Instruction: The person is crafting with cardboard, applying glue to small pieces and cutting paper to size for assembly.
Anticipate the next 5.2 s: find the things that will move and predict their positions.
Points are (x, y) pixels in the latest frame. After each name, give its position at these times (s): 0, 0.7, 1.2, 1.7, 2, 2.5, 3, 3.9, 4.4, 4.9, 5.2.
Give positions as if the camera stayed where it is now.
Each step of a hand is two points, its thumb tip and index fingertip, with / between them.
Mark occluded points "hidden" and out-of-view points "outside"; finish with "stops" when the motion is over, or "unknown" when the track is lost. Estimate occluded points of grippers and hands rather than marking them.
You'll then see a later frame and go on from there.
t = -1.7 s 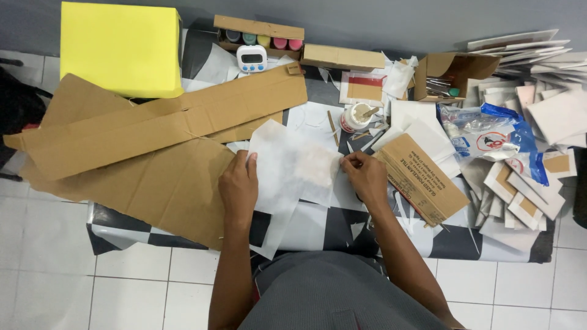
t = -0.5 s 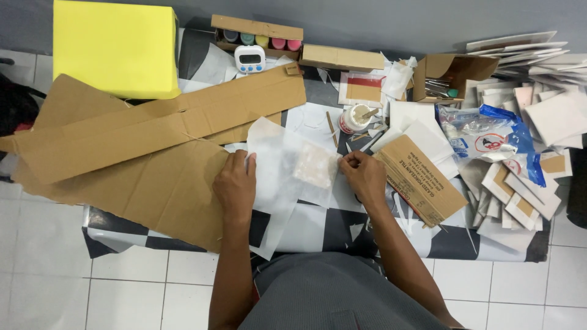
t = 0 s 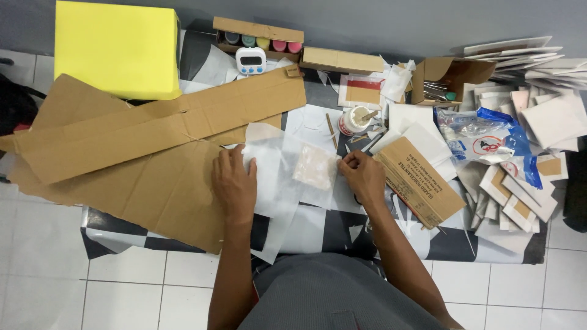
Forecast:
translucent white paper sheet: (286, 176) (274, 171) stops
left hand: (251, 160)/(243, 149) (309, 171)/(319, 158) (310, 173)/(321, 157) (310, 173)/(321, 155) (310, 174)/(320, 155) (310, 175)/(318, 155) (313, 178)/(316, 154) (306, 179)/(314, 158) (316, 180)/(325, 159) (321, 181)/(326, 159) (321, 182)/(326, 159)
right hand: (338, 163)/(345, 165) (339, 163)/(345, 163) (327, 175)/(320, 163) (324, 172)/(320, 159) (327, 176)/(320, 160) (327, 176)/(324, 160) (313, 185)/(317, 162) (323, 190)/(322, 167) stops

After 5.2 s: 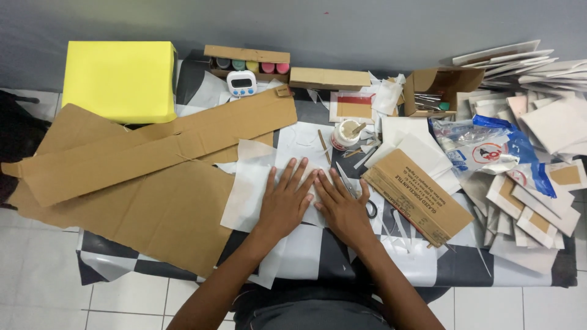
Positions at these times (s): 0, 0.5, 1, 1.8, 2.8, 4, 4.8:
small glued cardboard square: (310, 187) (310, 187) (310, 187) (310, 187) (310, 187) (310, 187) (308, 204)
left hand: (312, 195)/(316, 171) (313, 196)/(315, 170) (313, 198)/(310, 168) (313, 204)/(323, 182) (310, 205)/(291, 170) (300, 196)/(292, 167) (306, 245)/(305, 217)
right hand: (315, 202)/(313, 179) (316, 200)/(318, 178) (315, 201)/(321, 178) (317, 201)/(326, 180) (315, 203)/(327, 182) (318, 205)/(326, 183) (321, 197)/(320, 177)

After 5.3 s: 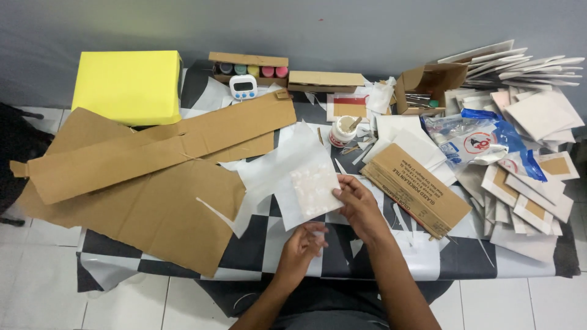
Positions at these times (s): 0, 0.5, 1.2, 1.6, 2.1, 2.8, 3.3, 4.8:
translucent white paper sheet: (289, 178) (279, 182) (279, 176) (270, 178) (285, 181) (293, 189) (294, 189) (299, 191)
small glued cardboard square: (316, 190) (301, 190) (300, 190) (287, 194) (302, 202) (309, 213) (309, 213) (313, 218)
black-handled scissors: (349, 182) (354, 189) (355, 195) (357, 205) (362, 220) (360, 217) (358, 217) (350, 212)
left hand: (321, 236)/(323, 227) (309, 197)/(294, 184) (306, 194)/(294, 180) (286, 197)/(265, 177) (298, 204)/(282, 179) (315, 212)/(294, 191) (312, 213)/(293, 191) (313, 217)/(300, 191)
right hand: (334, 190)/(334, 180) (344, 198)/(353, 194) (362, 217)/(362, 201) (359, 232)/(355, 208) (379, 254)/(354, 229) (374, 253)/(351, 222) (372, 251)/(352, 225) (360, 243)/(345, 220)

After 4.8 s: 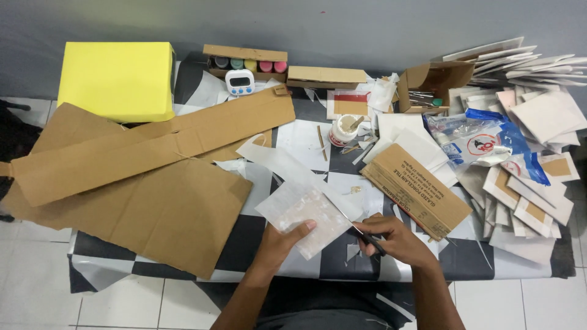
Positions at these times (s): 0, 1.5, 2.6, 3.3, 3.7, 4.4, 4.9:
translucent white paper sheet: (301, 197) (301, 202) (301, 204) (302, 204) (300, 203) (301, 201) (283, 192)
small glued cardboard square: (315, 225) (318, 228) (319, 231) (319, 230) (319, 229) (318, 228) (307, 202)
left hand: (314, 223)/(300, 194) (318, 228)/(308, 201) (317, 232)/(308, 204) (318, 231)/(310, 204) (318, 229)/(309, 202) (317, 228)/(308, 201) (290, 215)/(291, 196)
right hand: (362, 249)/(347, 225) (362, 249)/(346, 226) (363, 253)/(346, 231) (362, 253)/(347, 230) (363, 251)/(346, 229) (362, 251)/(346, 234) (377, 258)/(352, 223)

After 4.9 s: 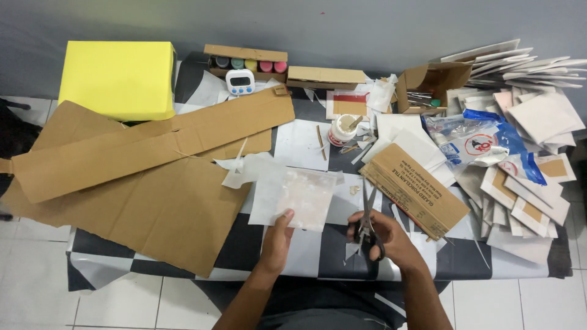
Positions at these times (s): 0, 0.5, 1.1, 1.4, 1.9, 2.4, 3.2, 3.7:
translucent white paper sheet: (283, 190) (305, 190) (314, 181) (312, 175) (308, 175) (307, 177) stops
small glued cardboard square: (306, 200) (338, 195) (349, 183) (339, 172) (339, 172) (342, 172) (345, 174) (344, 178)
black-handled scissors: (366, 225) (370, 197) (391, 190) (371, 237) (350, 240) (347, 234) (348, 237) (346, 240)
left hand: (290, 213)/(290, 194) (311, 207)/(317, 212) (322, 200)/(320, 192) (317, 192)/(316, 178) (316, 194)/(315, 181) (320, 198)/(317, 184) (321, 201)/(318, 188) (317, 202)/(315, 186)
right hand: (375, 255)/(350, 221) (340, 207)/(350, 195) (370, 203)/(380, 185) (371, 263)/(357, 243) (354, 264)/(336, 243) (357, 261)/(332, 237) (358, 262)/(333, 240) (355, 267)/(330, 242)

